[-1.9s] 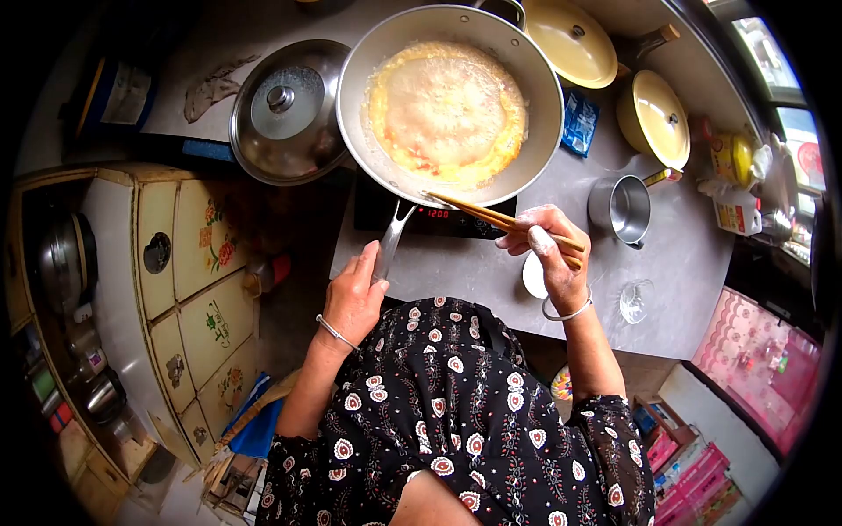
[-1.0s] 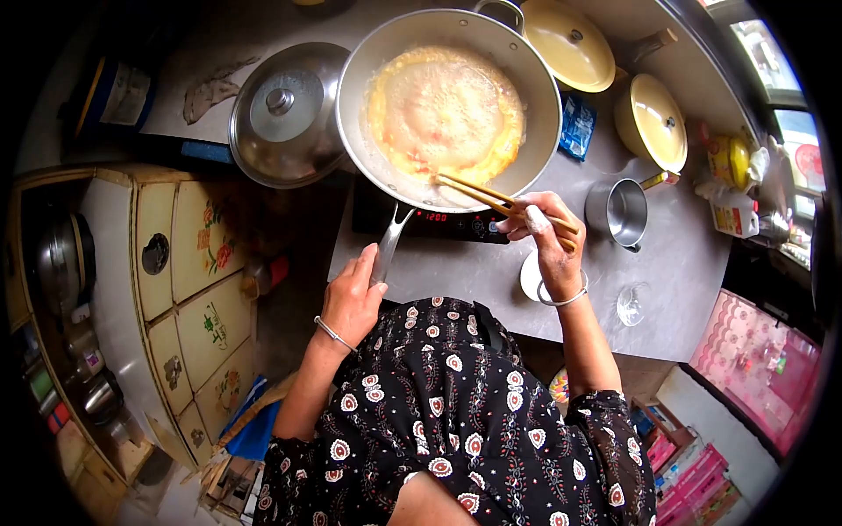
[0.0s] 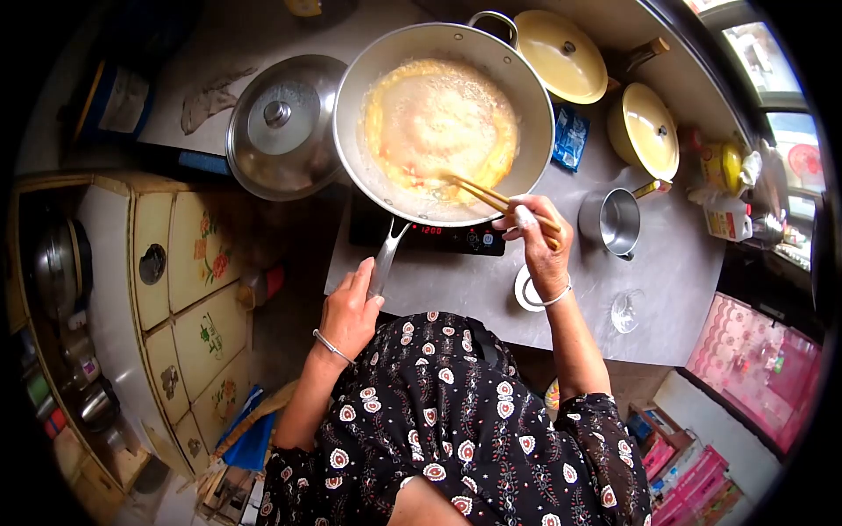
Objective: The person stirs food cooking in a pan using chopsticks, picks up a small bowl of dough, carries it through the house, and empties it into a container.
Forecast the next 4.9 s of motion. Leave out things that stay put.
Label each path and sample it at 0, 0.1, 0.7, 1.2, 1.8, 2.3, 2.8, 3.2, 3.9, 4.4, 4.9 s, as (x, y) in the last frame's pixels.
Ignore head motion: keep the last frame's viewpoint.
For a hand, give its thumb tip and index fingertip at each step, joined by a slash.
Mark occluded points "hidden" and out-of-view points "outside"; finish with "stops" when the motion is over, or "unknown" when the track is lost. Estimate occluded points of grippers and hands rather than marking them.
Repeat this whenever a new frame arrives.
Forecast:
pair of wooden chopsticks: (504, 205) (509, 207) (531, 184) (537, 142) (497, 111) (466, 92) (433, 102) (417, 132) (407, 143) stops
right hand: (517, 211)/(510, 204) (525, 206)/(517, 200) (548, 178)/(539, 173) (552, 150)/(544, 144) (518, 106)/(509, 103) (483, 87)/(476, 89) (460, 98)/(447, 101) (434, 136)/(430, 131) (421, 148)/(415, 144) stops

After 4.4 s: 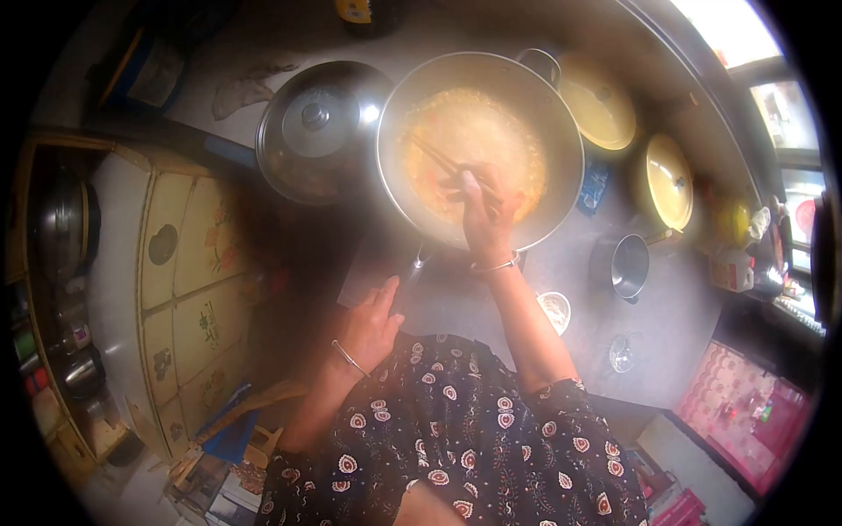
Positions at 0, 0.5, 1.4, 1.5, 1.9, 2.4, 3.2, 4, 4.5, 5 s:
pair of wooden chopsticks: (454, 168) (454, 169) (408, 216) (414, 212) (411, 212) (413, 208) (412, 213) (417, 215) (428, 221) (514, 193)
right hand: (467, 176)/(463, 171) (465, 177)/(463, 170) (404, 259)/(401, 240) (412, 247)/(409, 227) (405, 236)/(405, 219) (412, 237)/(412, 218) (413, 239)/(413, 221) (417, 236)/(419, 218) (431, 232)/(434, 217) (513, 192)/(511, 187)

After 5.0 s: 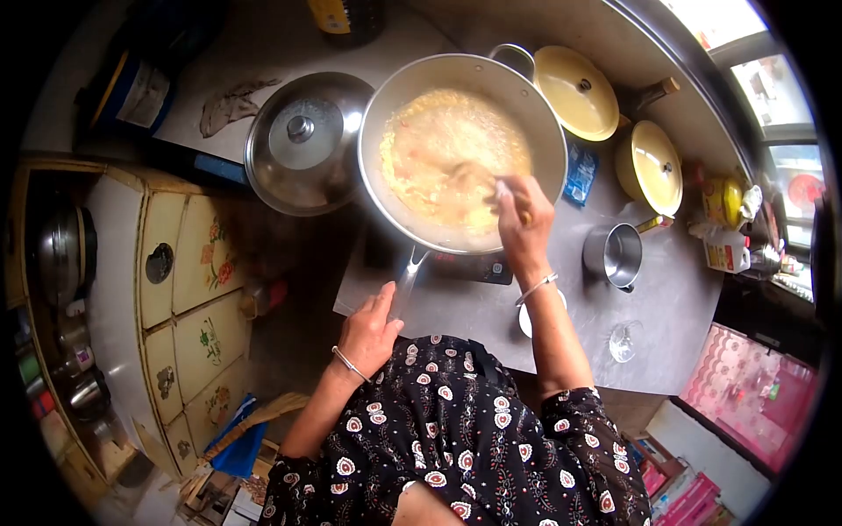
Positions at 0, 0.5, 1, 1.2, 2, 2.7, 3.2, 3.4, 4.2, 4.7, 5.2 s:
pair of wooden chopsticks: (497, 191) (526, 148) (493, 132) (485, 166) (487, 176) (468, 163) (509, 177) (552, 171) (558, 169) (552, 178) (563, 141)
right hand: (496, 189)/(494, 184) (528, 153)/(524, 146) (504, 137)/(498, 131) (505, 152)/(498, 150) (506, 163)/(498, 163) (494, 162)/(485, 160) (528, 174)/(519, 170) (566, 170)/(556, 167) (573, 172)/(565, 166) (570, 173)/(563, 170) (571, 142)/(565, 139)

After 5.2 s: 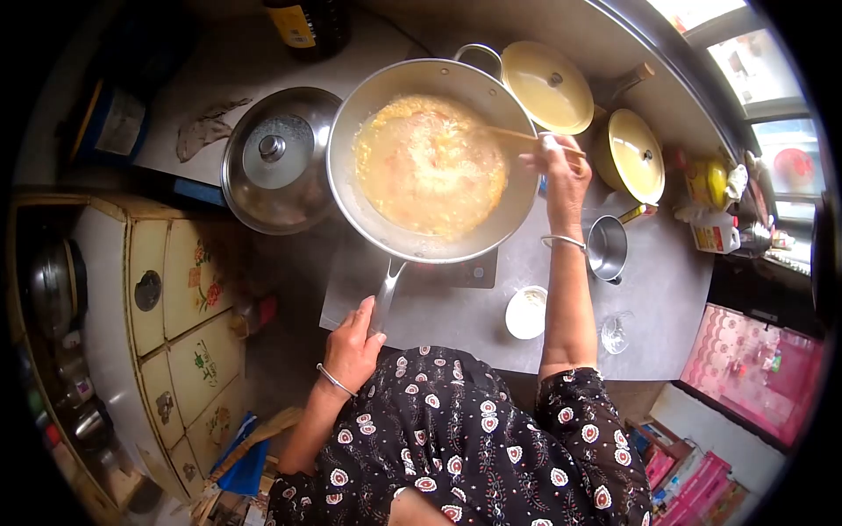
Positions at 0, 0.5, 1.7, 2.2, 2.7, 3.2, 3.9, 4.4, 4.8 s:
pair of wooden chopsticks: (533, 139) (518, 118) (530, 128) (519, 150) (519, 177) (510, 202) (487, 224) (455, 225) (462, 220)
right hand: (541, 140)/(535, 137) (519, 110)/(512, 110) (525, 124)/(521, 126) (524, 150)/(518, 144) (530, 170)/(522, 166) (525, 193)/(516, 190) (506, 219)/(495, 214) (465, 231)/(462, 223) (463, 229)/(460, 223)

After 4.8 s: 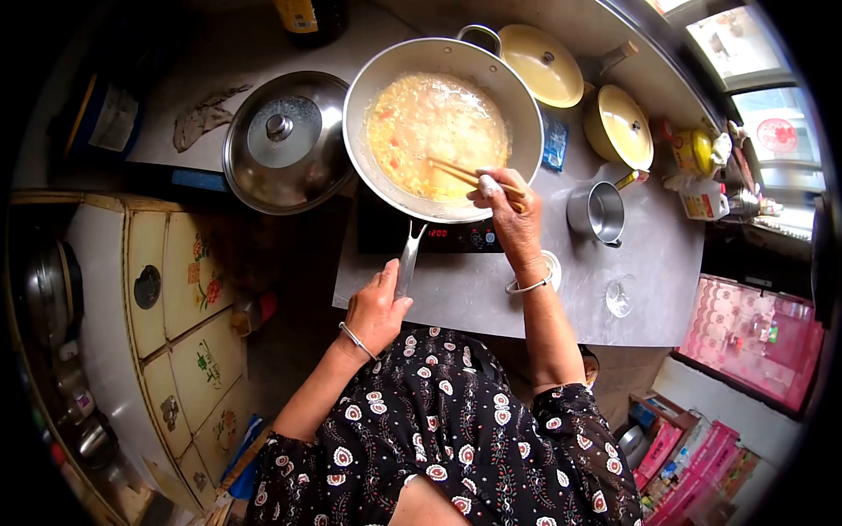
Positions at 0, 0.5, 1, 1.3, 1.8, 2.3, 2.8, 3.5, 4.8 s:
pair of wooden chopsticks: (478, 180) (499, 200) (518, 223) (538, 233) (660, 392) (614, 240) stops
small white bowl: (538, 275) (538, 275) (538, 275) (538, 275) (538, 275) (538, 275) (538, 276) (562, 358) (568, 476)
left hand: (404, 300)/(396, 261) (403, 302)/(394, 262) (405, 300)/(394, 261) (407, 299)/(398, 262) (409, 301)/(405, 265) (403, 297)/(399, 264) (397, 287)/(383, 262) (511, 338)/(524, 317) (566, 409)/(571, 402)
right hand: (485, 182)/(480, 178) (520, 205)/(509, 199) (559, 219)/(544, 215) (622, 237)/(600, 237) (715, 301)/(703, 322) (635, 254)/(626, 247) (549, 293)/(544, 285) (560, 377)/(557, 382) (556, 486)/(554, 488)

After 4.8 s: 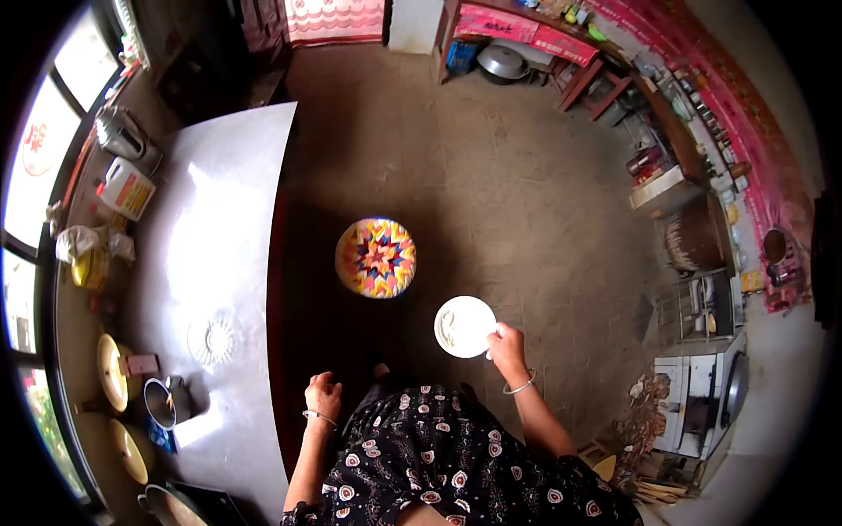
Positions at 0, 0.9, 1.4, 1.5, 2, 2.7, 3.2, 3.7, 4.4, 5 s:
small white bowl: (464, 326) (524, 209) (495, 120) (490, 107) (475, 63) (429, 17) outside outside outside outside
pink floral door curtain: (329, 18) (329, 18) (329, 18) (329, 18) (329, 18) (329, 18) (329, 18) (329, 18) (329, 18) outside
left hand: (339, 385)/(331, 376) (431, 262)/(425, 256) (420, 161)/(415, 159) (418, 143)/(412, 140) (408, 107)/(402, 107) (377, 56)/(376, 55) (372, 30)/(368, 31) (351, 7)/(350, 8) outside outside
right hand: (491, 334)/(491, 341) (540, 217)/(541, 221) (513, 125)/(513, 130) (507, 114)/(508, 118) (489, 66)/(490, 69) (442, 18)/(442, 21) outside outside outside outside

